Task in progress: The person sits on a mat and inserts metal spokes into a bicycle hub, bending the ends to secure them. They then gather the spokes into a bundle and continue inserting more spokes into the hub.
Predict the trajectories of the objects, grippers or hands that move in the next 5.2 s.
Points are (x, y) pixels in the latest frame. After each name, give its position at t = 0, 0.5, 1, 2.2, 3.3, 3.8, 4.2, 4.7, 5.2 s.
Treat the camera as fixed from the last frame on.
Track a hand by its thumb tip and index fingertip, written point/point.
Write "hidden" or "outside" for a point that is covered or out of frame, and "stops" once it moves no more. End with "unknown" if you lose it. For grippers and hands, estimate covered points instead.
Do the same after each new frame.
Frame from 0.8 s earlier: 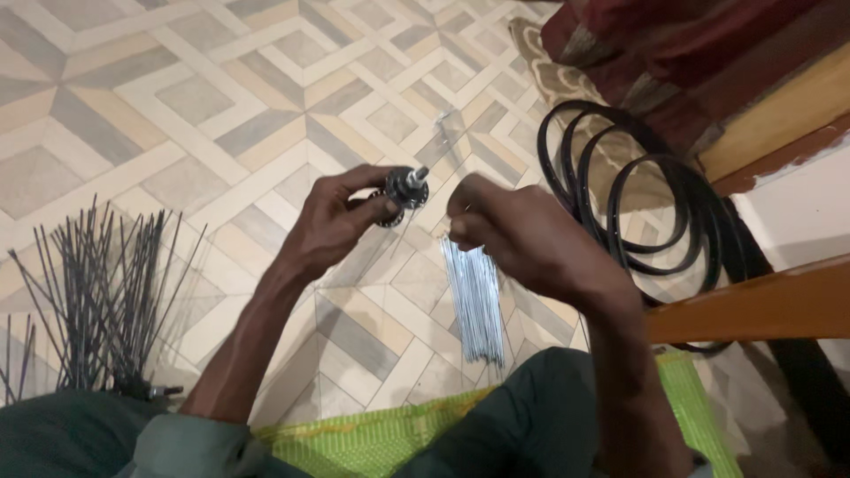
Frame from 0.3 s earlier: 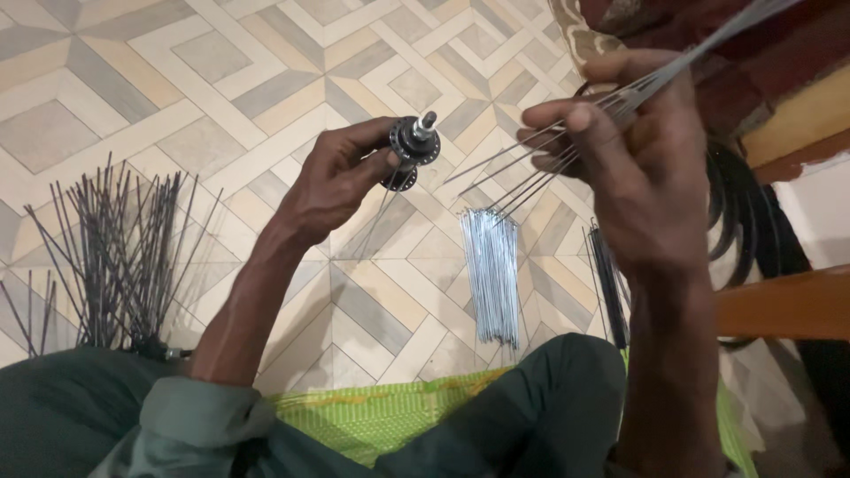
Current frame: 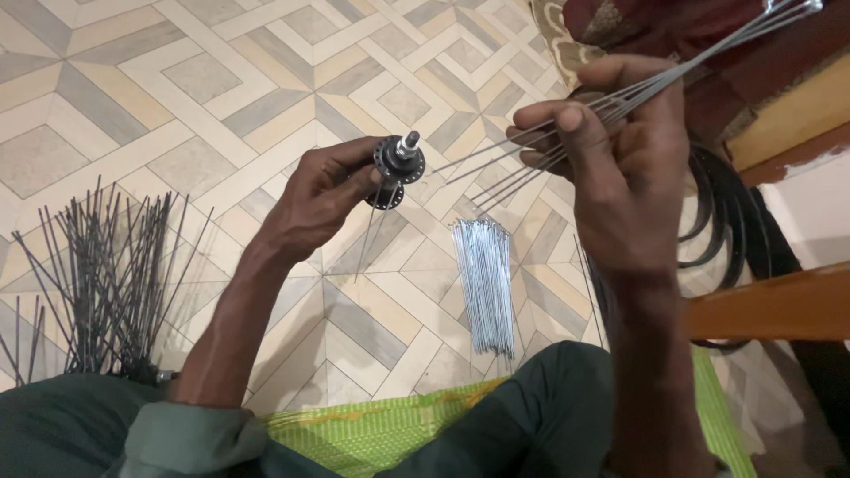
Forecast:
black bicycle hub: (397, 165) (401, 175) (405, 182) (405, 182) (405, 183) (402, 176) (406, 176) (411, 180) (405, 166)
small bunch of silver spokes: (627, 101) (614, 98) (605, 106) (614, 116) (589, 125) (606, 117) (589, 108) (474, 153) (544, 144)
left hand: (388, 174)/(406, 152) (392, 181)/(412, 158) (396, 189)/(416, 169) (392, 188)/(411, 170) (391, 194)/(408, 170) (393, 198)/(392, 163) (398, 200)/(397, 167) (397, 201)/(401, 169) (398, 190)/(391, 157)
right hand: (572, 104)/(588, 73) (558, 101)/(574, 80) (556, 118)/(566, 95) (576, 117)/(589, 91) (546, 152)/(542, 129) (560, 123)/(569, 104) (535, 112)/(546, 102) (459, 190)/(446, 180) (502, 169)/(502, 151)

